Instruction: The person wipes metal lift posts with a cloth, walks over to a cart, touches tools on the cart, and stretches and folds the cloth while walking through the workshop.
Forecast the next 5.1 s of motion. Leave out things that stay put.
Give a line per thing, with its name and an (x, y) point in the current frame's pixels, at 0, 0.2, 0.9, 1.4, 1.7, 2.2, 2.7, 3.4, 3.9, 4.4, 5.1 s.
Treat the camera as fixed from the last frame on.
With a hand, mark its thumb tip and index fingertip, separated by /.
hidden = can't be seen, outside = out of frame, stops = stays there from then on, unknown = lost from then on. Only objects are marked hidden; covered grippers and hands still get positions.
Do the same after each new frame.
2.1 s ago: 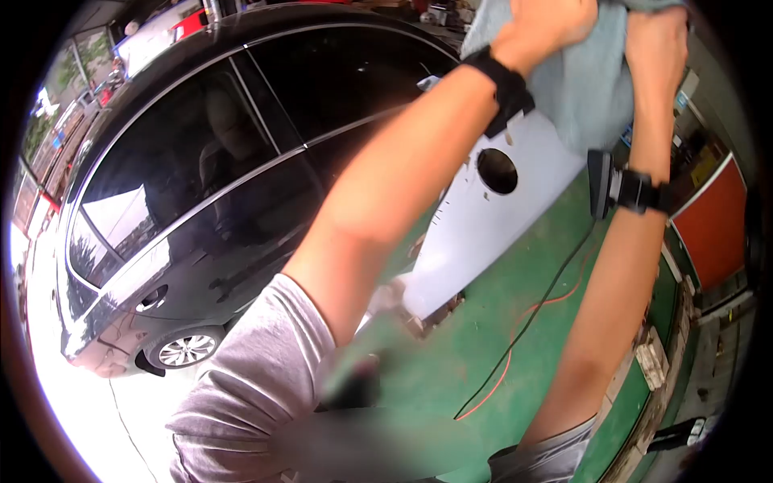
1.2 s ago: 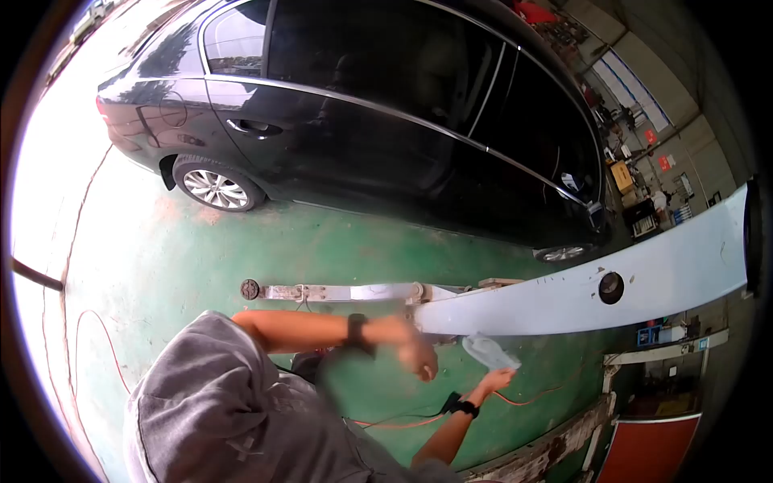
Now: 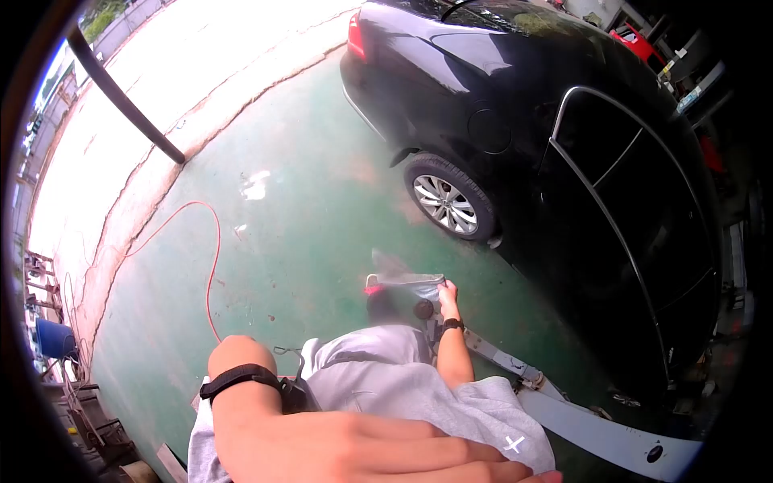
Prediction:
light blue cloth: (411, 280) (427, 286) (380, 167) (323, 94) (305, 57) outside outside outside outside outside outside
left hand: outside (230, 196)/(309, 207) outside outside outside (257, 1)/(257, 1) outside outside outside outside outside
right hand: (438, 284)/(439, 278) (447, 275)/(448, 271) (390, 161)/(394, 158) (333, 88)/(334, 86) (308, 48)/(309, 46) outside outside outside outside outside outside

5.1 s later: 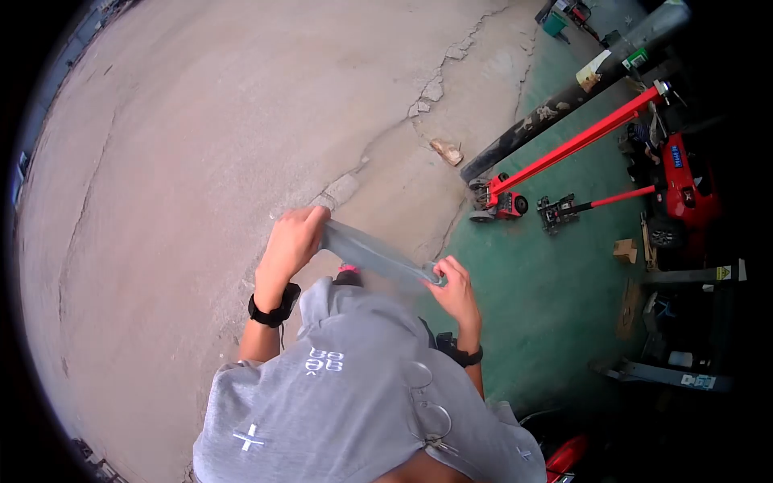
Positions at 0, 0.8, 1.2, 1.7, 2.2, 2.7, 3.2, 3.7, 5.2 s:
light blue cloth: (377, 257) (450, 24) (462, 46) (535, 101) outside outside outside outside (594, 17)
left hand: (322, 228)/(325, 218) (416, 0)/(415, 0) outside outside outside outside outside outside (589, 12)/(588, 11)
right hand: (430, 279)/(442, 274) (478, 38)/(481, 35) (485, 45)/(490, 49) (514, 92)/(514, 96) (534, 1)/(535, 3) outside (570, 2)/(572, 2) outside (600, 22)/(601, 23)

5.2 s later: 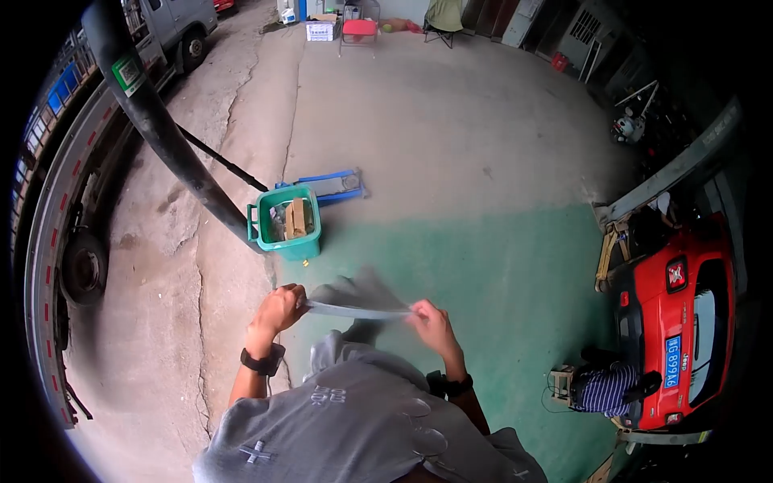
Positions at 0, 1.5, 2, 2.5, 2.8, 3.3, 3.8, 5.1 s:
light blue cloth: (358, 304) (427, 73) (450, 42) (424, 14) (413, 14) (420, 1) outside outside
left hand: (307, 305)/(302, 299) (406, 66)/(404, 68) (430, 34)/(429, 35) (405, 15)/(404, 16) (396, 18)/(396, 20) outside outside outside
right hand: (412, 314)/(415, 309) (452, 75)/(450, 76) (469, 53)/(469, 53) (438, 9)/(436, 9) (425, 9)/(424, 9) (433, 5)/(432, 5) outside outside

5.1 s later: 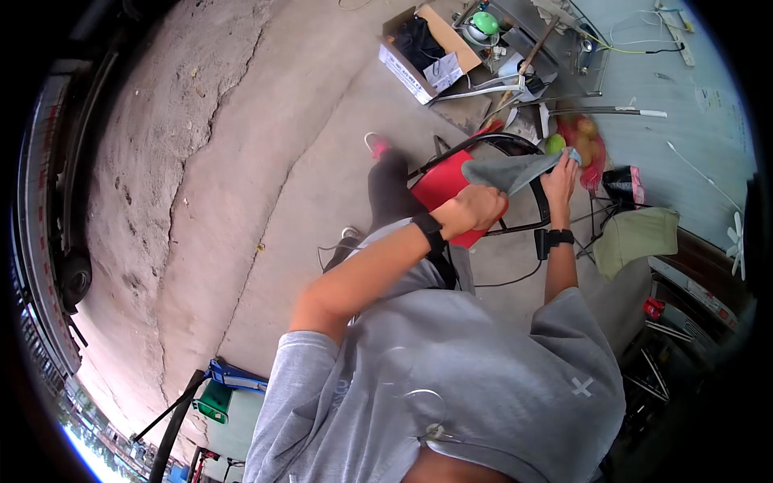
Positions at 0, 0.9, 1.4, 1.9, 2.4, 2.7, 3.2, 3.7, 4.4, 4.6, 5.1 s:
light blue cloth: (513, 171) (500, 139) (508, 142) (505, 143) (504, 146) (507, 147) (508, 140) (542, 164) (518, 144) (510, 141) (470, 136)
left hand: (491, 208)/(494, 197) (485, 142)/(488, 137) (490, 140)/(491, 143) (491, 146)/(486, 138) (497, 145)/(483, 136) (495, 143)/(483, 136) (493, 143)/(487, 132) (540, 166)/(542, 151) (515, 146)/(512, 136) (504, 143)/(500, 134) (470, 148)/(469, 144)
right hand: (542, 170)/(567, 149) (516, 149)/(515, 141) (521, 152)/(522, 139) (513, 149)/(518, 135) (514, 150)/(523, 137) (513, 148)/(523, 136) (516, 150)/(523, 138) (542, 173)/(551, 163) (518, 150)/(524, 139) (511, 147)/(517, 138) (479, 145)/(478, 140)

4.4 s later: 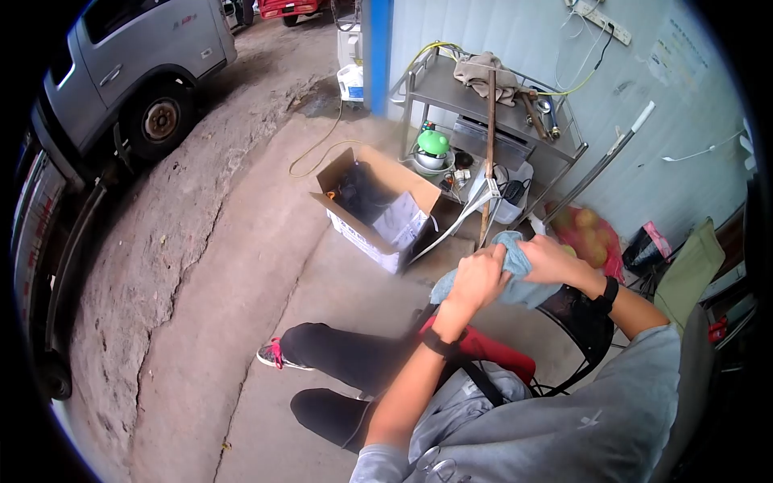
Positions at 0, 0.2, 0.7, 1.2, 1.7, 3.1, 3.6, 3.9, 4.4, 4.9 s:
light blue cloth: (512, 266) (498, 267) (436, 288) (421, 327) (398, 327) (532, 269) (527, 270) (484, 277) stops
left hand: (509, 271)/(498, 257) (490, 276)/(479, 263) (443, 306)/(440, 301) (380, 321)/(383, 302) (447, 389)/(456, 383) (528, 266)/(517, 256) (550, 265)/(529, 253) (533, 266)/(514, 256) (510, 267)/(494, 256) (477, 277)/(465, 269)
right hand: (516, 275)/(519, 254) (503, 276)/(508, 257) (454, 296)/(450, 289) (421, 329)/(427, 330) (422, 329)/(428, 330) (547, 274)/(553, 259) (546, 281)/(546, 265) (532, 278)/(532, 262) (515, 279)/(516, 263) (500, 283)/(500, 260)

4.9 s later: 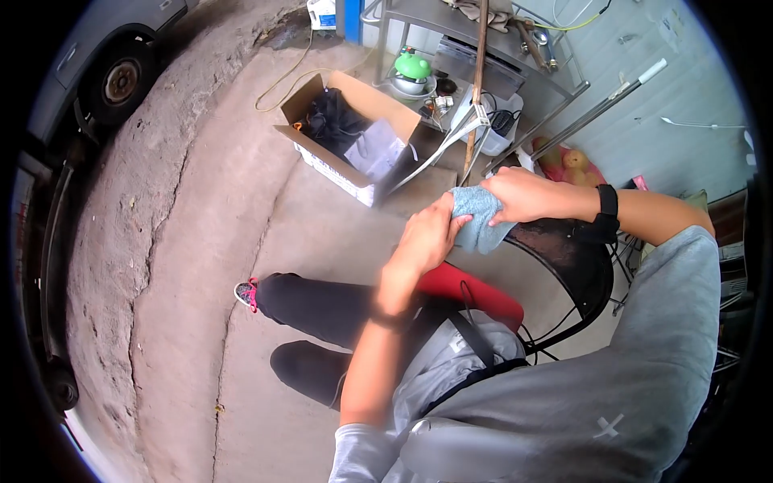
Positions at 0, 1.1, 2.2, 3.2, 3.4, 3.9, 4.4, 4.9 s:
light blue cloth: (478, 217) (431, 212) outside (587, 164) (535, 104) (549, 76) (540, 80) (571, 75)
beige rag: (481, 13) (481, 13) (481, 13) (482, 12) (471, 0) outside outside outside
left hand: (466, 218)/(452, 208) (448, 229)/(448, 215) outside (479, 4)/outside outside outside outside (537, 75)/(525, 80)
right hand: (493, 225)/(494, 198) (491, 214)/(484, 198) outside (586, 157)/(589, 176) (553, 109)/(552, 127) (554, 74)/(556, 86) (546, 79)/(549, 92) (579, 76)/(581, 89)

